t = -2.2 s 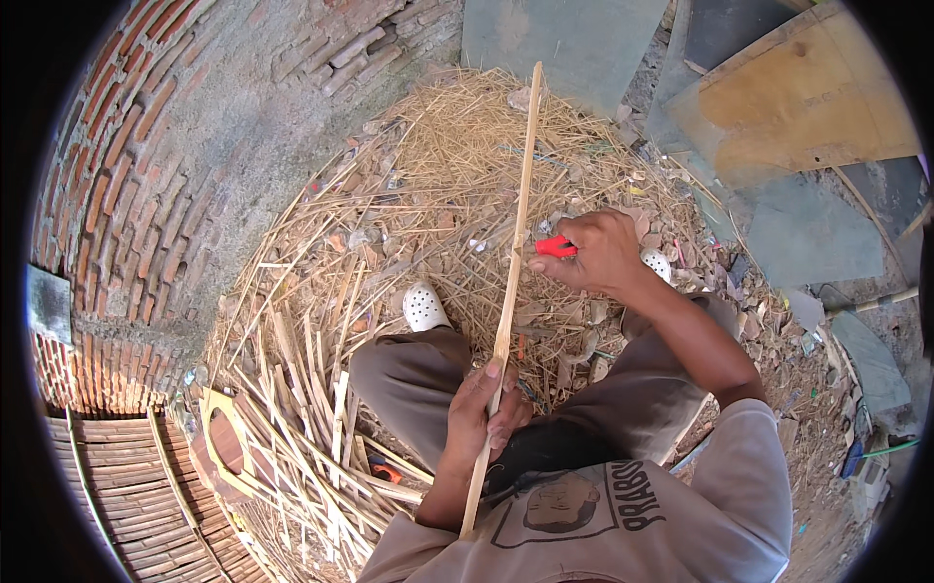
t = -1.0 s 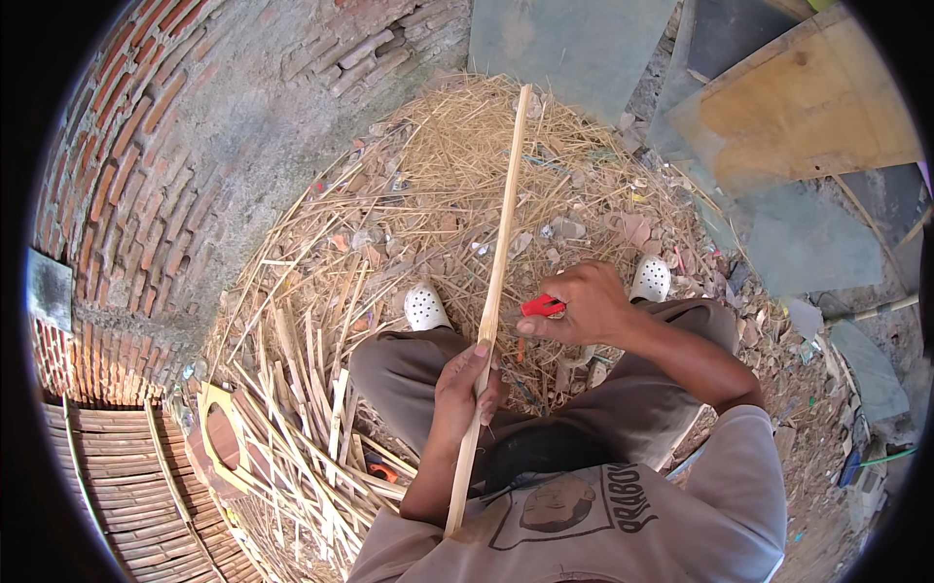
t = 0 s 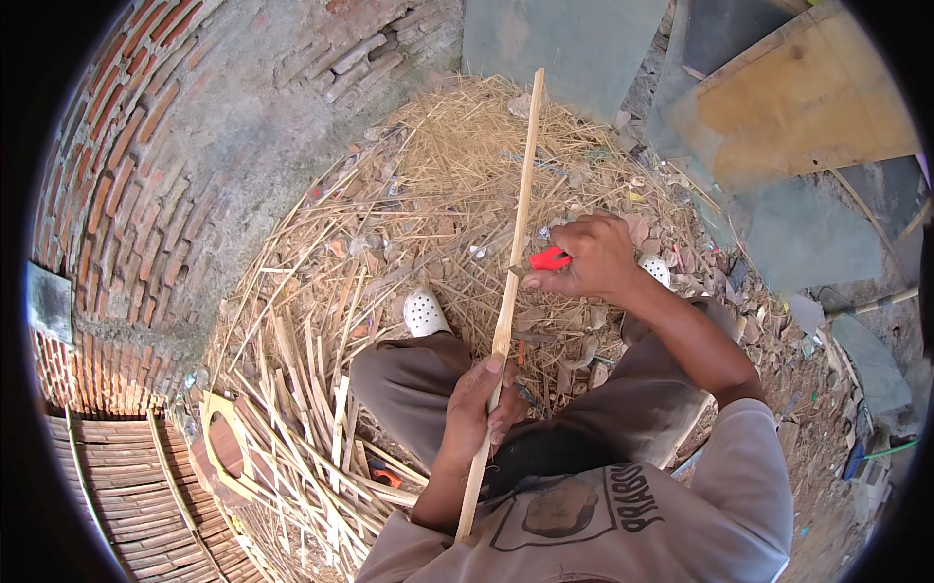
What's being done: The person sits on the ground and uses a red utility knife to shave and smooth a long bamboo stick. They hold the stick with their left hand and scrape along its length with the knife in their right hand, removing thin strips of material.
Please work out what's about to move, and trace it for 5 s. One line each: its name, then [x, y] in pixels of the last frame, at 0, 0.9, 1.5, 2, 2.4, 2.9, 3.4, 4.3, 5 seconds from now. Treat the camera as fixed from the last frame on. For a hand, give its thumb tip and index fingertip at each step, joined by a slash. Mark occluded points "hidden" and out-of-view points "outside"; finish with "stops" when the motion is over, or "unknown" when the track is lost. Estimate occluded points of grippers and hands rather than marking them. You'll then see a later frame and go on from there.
long bamboo stick: [508, 303] [504, 325] [506, 307] [509, 303] [546, 328] [484, 327] [492, 310] [544, 339] [500, 303]
red utility knife: [552, 259] [629, 194] [542, 298] [552, 239] [621, 153] [571, 266] [533, 305] [620, 154] [539, 314]
left hand: [488, 357]/[506, 383] [489, 380]/[503, 399] [492, 346]/[509, 369] [492, 361]/[508, 383] [510, 420]/[521, 442] [473, 378]/[490, 393] [481, 370]/[498, 384] [511, 435]/[522, 450] [490, 355]/[506, 370]
right hand: [522, 292]/[560, 264] [598, 189]/[629, 218] [519, 322]/[559, 292] [522, 265]/[563, 249] [594, 149]/[624, 172] [547, 283]/[588, 278] [512, 329]/[554, 294] [592, 153]/[621, 174] [517, 341]/[553, 311]

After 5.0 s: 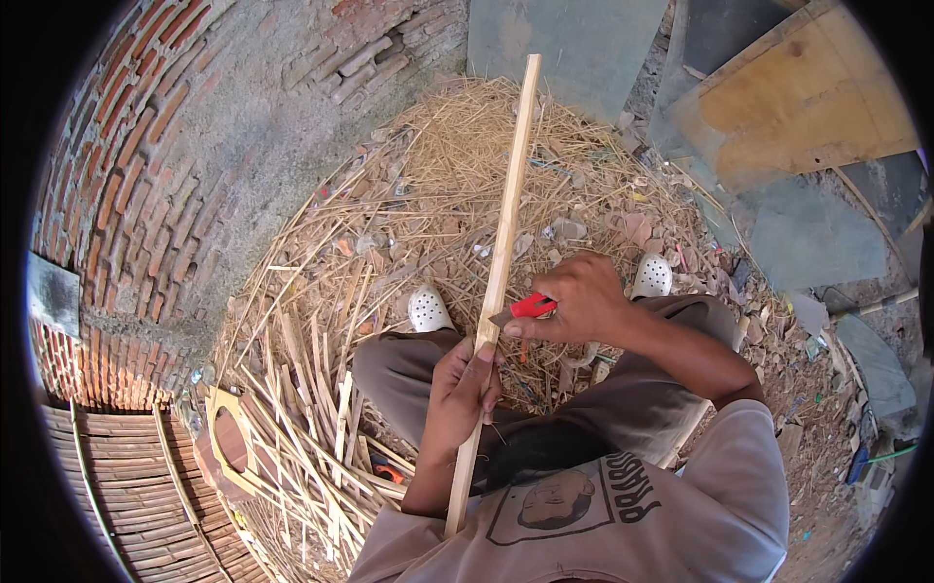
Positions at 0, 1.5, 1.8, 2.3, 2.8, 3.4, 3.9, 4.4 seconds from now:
long bamboo stick: [495, 294] [545, 328] [532, 334] [492, 298] [498, 303] [506, 305] [550, 332] [485, 294]
red utility knife: [534, 306] [631, 135] [673, 145] [529, 294] [534, 288] [559, 209] [635, 127] [527, 290]
left hand: [485, 345]/[501, 360] [510, 422]/[520, 437] [502, 424]/[513, 436] [486, 339]/[502, 348] [489, 359]/[505, 369] [490, 376]/[506, 388] [512, 440]/[525, 449] [481, 335]/[495, 343]
right hand: [512, 332]/[548, 304] [603, 130]/[626, 146] [648, 127]/[668, 167] [504, 324]/[545, 297] [513, 307]/[553, 286] [532, 225]/[570, 214] [607, 117]/[632, 144] [504, 312]/[543, 293]

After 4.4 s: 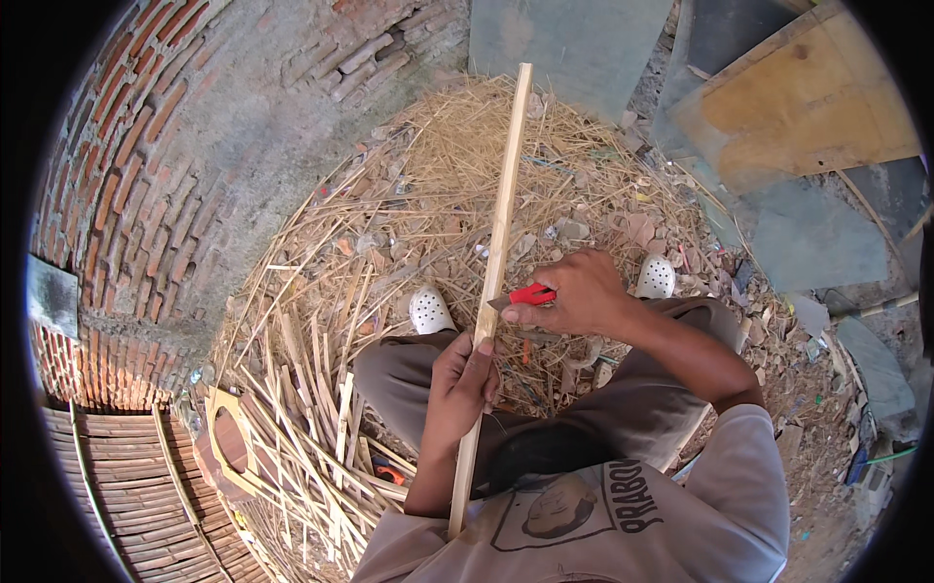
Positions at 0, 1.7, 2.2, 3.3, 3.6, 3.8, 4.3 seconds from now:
long bamboo stick: [490, 299] [573, 334] [488, 302] [516, 309] [525, 316] [536, 329] [536, 343]
red utility knife: [533, 294] [661, 122] [532, 311] [571, 197] [592, 161] [611, 145] [670, 140]
left hand: [487, 341]/[501, 349] [518, 447]/[527, 464] [482, 353]/[495, 371] [498, 397]/[508, 409] [500, 416]/[511, 428] [507, 428]/[515, 440] [506, 451]/[516, 461]
right hand: [510, 318]/[549, 297] [635, 104]/[649, 141] [511, 337]/[547, 311] [542, 216]/[583, 205] [562, 168]/[601, 174] [584, 149]/[619, 156] [646, 119]/[666, 153]

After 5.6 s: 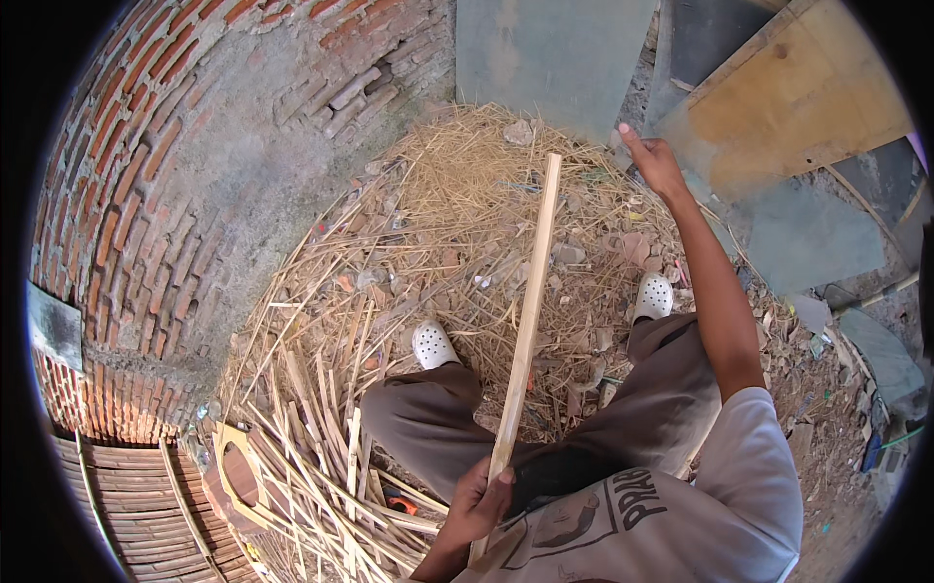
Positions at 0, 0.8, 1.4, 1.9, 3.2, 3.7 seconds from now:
long bamboo stick: [522, 357] [530, 354] [512, 356] [509, 336] [514, 347] [534, 354]
red utility knife: hidden [535, 278] [655, 179] [548, 360] [544, 365] [588, 226]
left hand: [507, 470]/[511, 480] [520, 437]/[519, 441] [508, 421]/[516, 433] [500, 382]/[518, 387] [510, 408]/[520, 392] [515, 435]/[532, 422]
right hand: [619, 136]/[633, 165] [526, 294]/[536, 273] [635, 196]/[655, 191] [524, 385]/[561, 360] [517, 391]/[561, 363] [557, 239]/[603, 241]

